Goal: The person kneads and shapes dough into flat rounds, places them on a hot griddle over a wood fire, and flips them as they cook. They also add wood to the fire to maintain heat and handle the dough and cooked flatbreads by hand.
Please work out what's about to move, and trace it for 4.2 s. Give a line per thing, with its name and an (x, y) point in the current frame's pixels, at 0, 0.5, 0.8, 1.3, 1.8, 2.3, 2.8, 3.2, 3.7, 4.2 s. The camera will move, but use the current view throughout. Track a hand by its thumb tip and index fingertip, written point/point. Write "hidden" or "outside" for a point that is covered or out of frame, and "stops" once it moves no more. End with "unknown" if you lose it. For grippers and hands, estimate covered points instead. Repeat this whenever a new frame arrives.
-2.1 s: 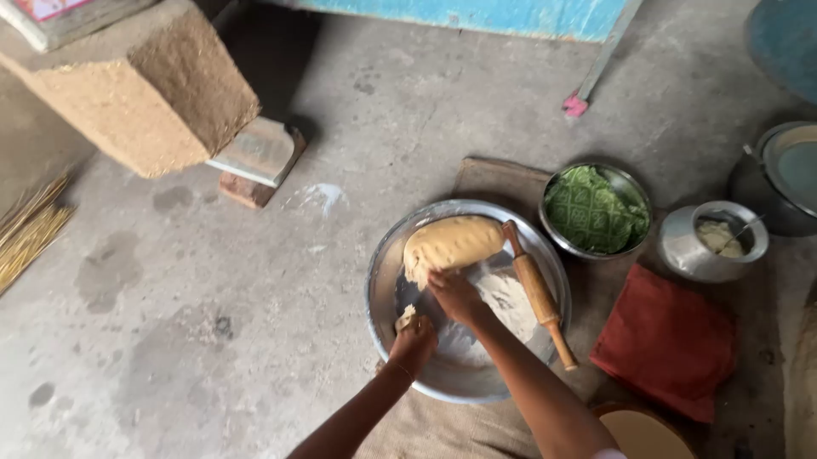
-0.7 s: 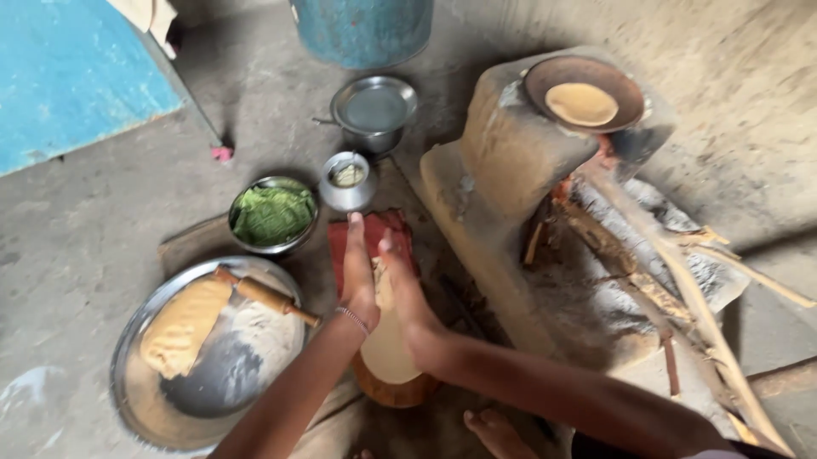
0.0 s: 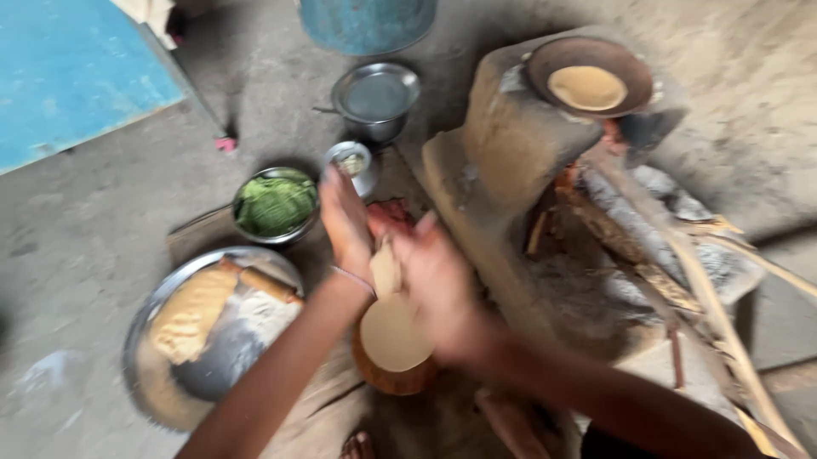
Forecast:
small dough ball: (386, 269) (403, 285) (395, 277) (380, 261) (361, 242) (388, 284) (387, 310) (446, 272) (516, 226) (561, 191)
left hand: (329, 178)/(341, 156) (362, 199)/(382, 215) (398, 237)/(383, 237) (406, 256)/(401, 258) (433, 221)/(415, 167) (347, 213)/(345, 210) (359, 225)/(346, 217) (408, 145)/(370, 89) (547, 139)/(551, 131) (567, 97)/(563, 95)
right hand: (424, 231)/(382, 227) (393, 243)/(384, 253) (414, 273)/(412, 262) (425, 239)/(427, 232) (410, 216)/(350, 211) (374, 242)/(366, 250) (391, 271)/(389, 270) (427, 182)/(365, 200) (523, 195)/(500, 200) (571, 171)/(550, 164)

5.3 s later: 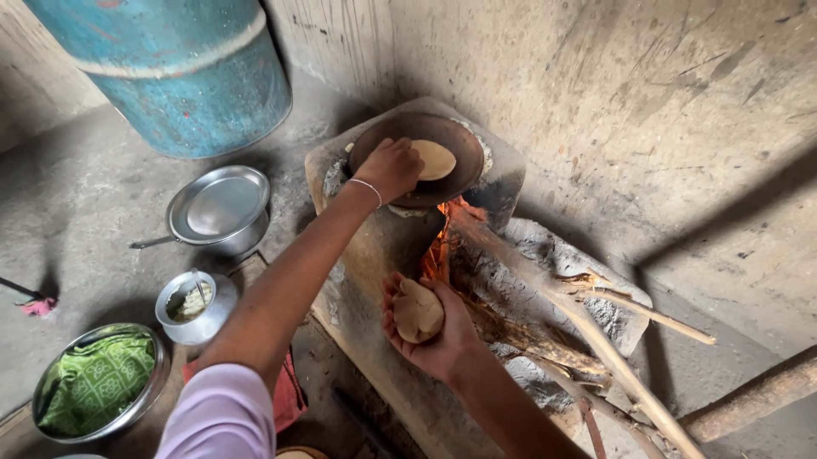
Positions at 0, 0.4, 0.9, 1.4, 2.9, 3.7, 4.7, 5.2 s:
small dough ball: (417, 312) (420, 316) (421, 314) (421, 320) outside outside outside outside
round flatbread: (428, 159) (431, 189) (412, 158) (416, 169) (303, 249) stops
left hand: (411, 173)/(407, 174) (423, 209)/(417, 194) (393, 120)/(383, 122) (435, 140)/(431, 156) outside/(56, 426) outside outside/(72, 448) outside
right hand: (422, 281)/(396, 275) (428, 287)/(400, 281) (424, 284)/(401, 280) (424, 290)/(400, 287) outside outside outside outside

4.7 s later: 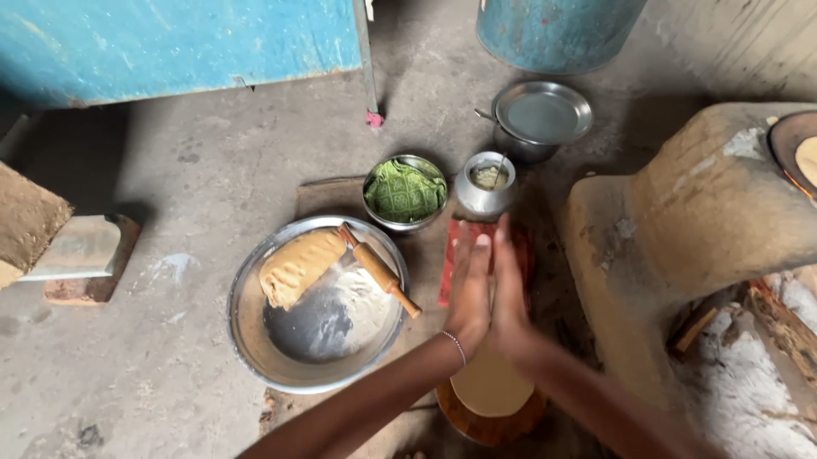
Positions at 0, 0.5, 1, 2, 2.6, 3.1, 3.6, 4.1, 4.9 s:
small dough ball: (480, 292) (456, 298) (460, 301) hidden (444, 262) (464, 250) (484, 239) (476, 307) (460, 287)
left hand: (481, 242)/(463, 225) (457, 196)/(417, 139) (444, 208)/(425, 191) (476, 221)/(478, 159) (469, 204)/(465, 143) (493, 232)/(481, 172) (443, 204)/(460, 191) (467, 248)/(462, 202) (433, 222)/(422, 194)
right hand: (499, 250)/(484, 246) (470, 251)/(439, 237) (492, 273)/(474, 259) (479, 235)/(439, 233) (503, 235)/(460, 224) (487, 236)/(477, 215) (524, 218)/(482, 220) (525, 234)/(490, 201) (491, 237)/(470, 213)

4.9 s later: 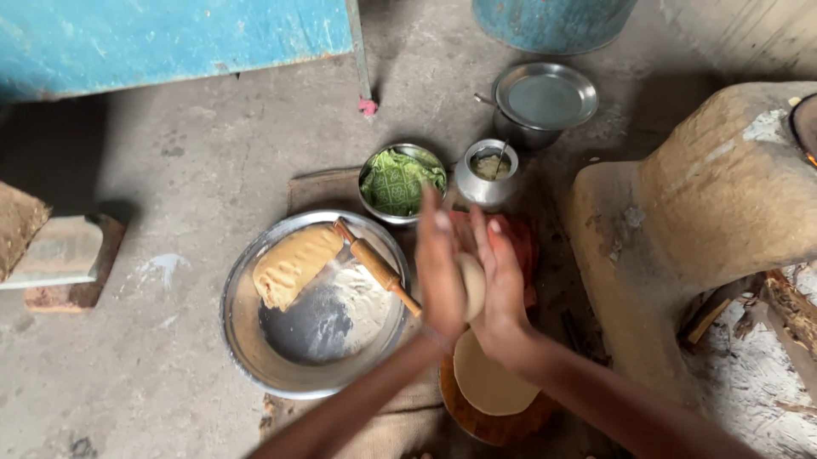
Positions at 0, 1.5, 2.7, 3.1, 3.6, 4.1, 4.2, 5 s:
small dough ball: (470, 286) (449, 273) (449, 330) (460, 352) (443, 324) (440, 307) (440, 312) (447, 302)
left hand: (439, 218)/(425, 186) (391, 243)/(411, 223) (451, 322)/(425, 220) (444, 310)/(422, 227) (443, 283)/(435, 209) (440, 268)/(428, 194) (430, 260)/(411, 195) (448, 267)/(434, 199)
right hand: (502, 231)/(477, 204) (459, 258)/(440, 250) (451, 297)/(447, 259) (467, 283)/(451, 280) (464, 270)/(443, 269) (453, 271)/(427, 265) (454, 266)/(423, 265) (458, 255)/(434, 248)

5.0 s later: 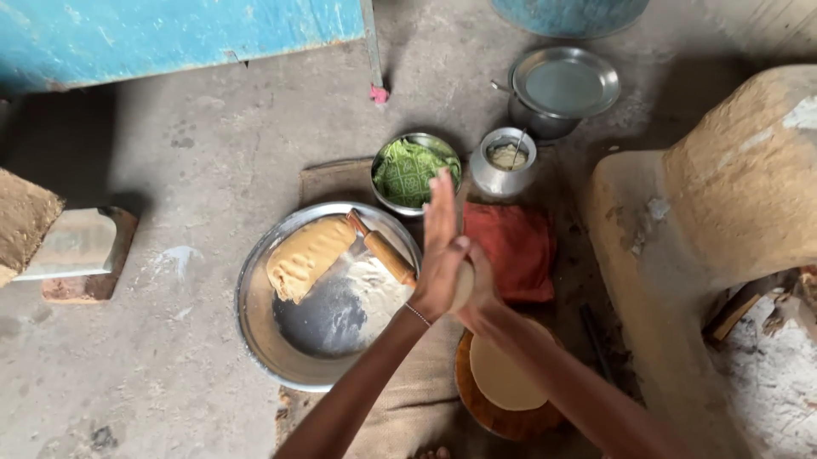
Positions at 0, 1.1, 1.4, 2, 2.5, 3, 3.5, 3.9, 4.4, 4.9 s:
small dough ball: (461, 284) (440, 299) (367, 312) (369, 293) (369, 292) (380, 292) (370, 288) (372, 286) (351, 281) (338, 306)
left hand: (462, 249)/(448, 180) (435, 298)/(429, 282) (385, 295)/(380, 290) (369, 291)/(363, 271) (368, 315)/(383, 287) (384, 295)/(382, 276) (367, 303)/(378, 284) (372, 284)/(370, 268) (352, 287)/(352, 272) (333, 317)/(333, 303)
right hand: (471, 238)/(447, 232) (465, 258)/(448, 257) (424, 323)/(421, 325) (419, 339)/(413, 318) stops

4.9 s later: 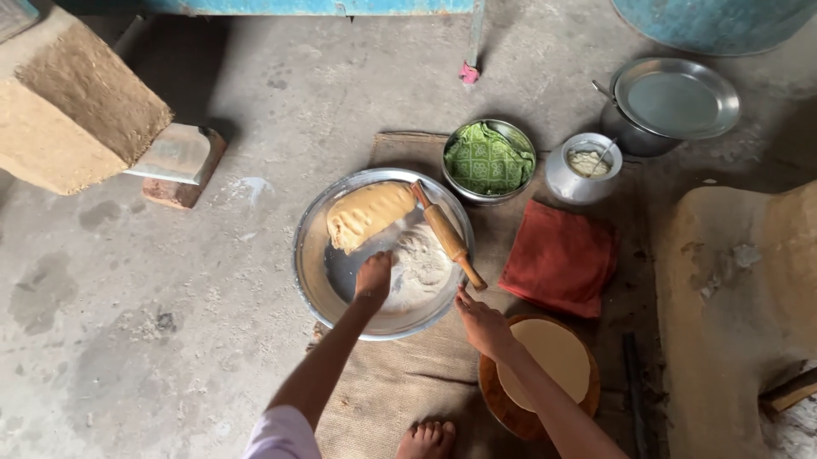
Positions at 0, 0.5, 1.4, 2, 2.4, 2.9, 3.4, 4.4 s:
small dough ball: (392, 268) (390, 268) (383, 282) (383, 268) (387, 273) (385, 279) (373, 264) (374, 271)
left hand: (386, 277)/(388, 264) (387, 275)/(389, 252) (382, 278)/(381, 271) (377, 267)/(379, 251) (384, 267)/(388, 255) (382, 274)/(381, 269) (393, 296)/(379, 261) (373, 271)/(380, 260)

